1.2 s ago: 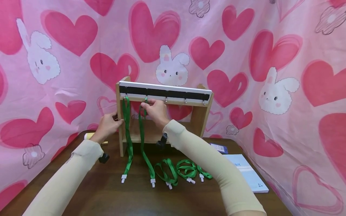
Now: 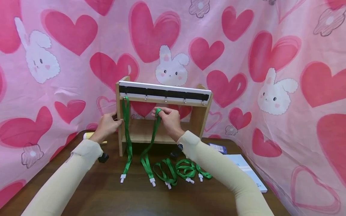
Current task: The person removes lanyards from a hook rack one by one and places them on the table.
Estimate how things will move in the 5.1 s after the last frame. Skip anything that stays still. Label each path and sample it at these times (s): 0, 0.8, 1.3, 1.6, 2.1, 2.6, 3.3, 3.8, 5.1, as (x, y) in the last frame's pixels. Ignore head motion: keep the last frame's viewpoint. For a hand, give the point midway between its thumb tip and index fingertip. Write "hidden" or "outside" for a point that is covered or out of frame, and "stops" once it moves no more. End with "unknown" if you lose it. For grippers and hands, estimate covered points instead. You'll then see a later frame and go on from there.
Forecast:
green lanyard with white clip: (151, 143) (159, 163) (153, 170) (150, 170) stops
right hand: (155, 109) (159, 141) (150, 156) (148, 157) (147, 157) (148, 152) (155, 129) (170, 101) (128, 99)

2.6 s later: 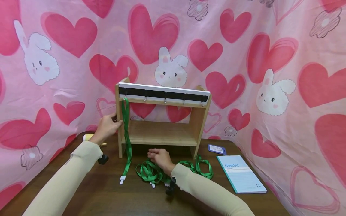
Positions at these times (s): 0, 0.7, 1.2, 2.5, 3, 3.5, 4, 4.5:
green lanyard with white clip: (127, 139) (127, 139) (127, 139) (127, 139) (126, 139) (125, 139) (125, 139) (122, 146)
right hand: (147, 153) (155, 131) (169, 102) (127, 101) (122, 101) (122, 100) (120, 100) (120, 112)

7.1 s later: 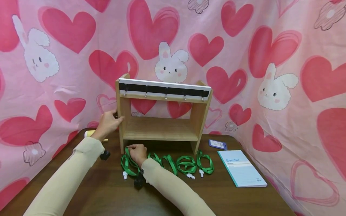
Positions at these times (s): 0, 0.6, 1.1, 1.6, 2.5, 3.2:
right hand: (125, 150) (126, 151) (124, 151) (137, 140) (172, 124) (199, 119)

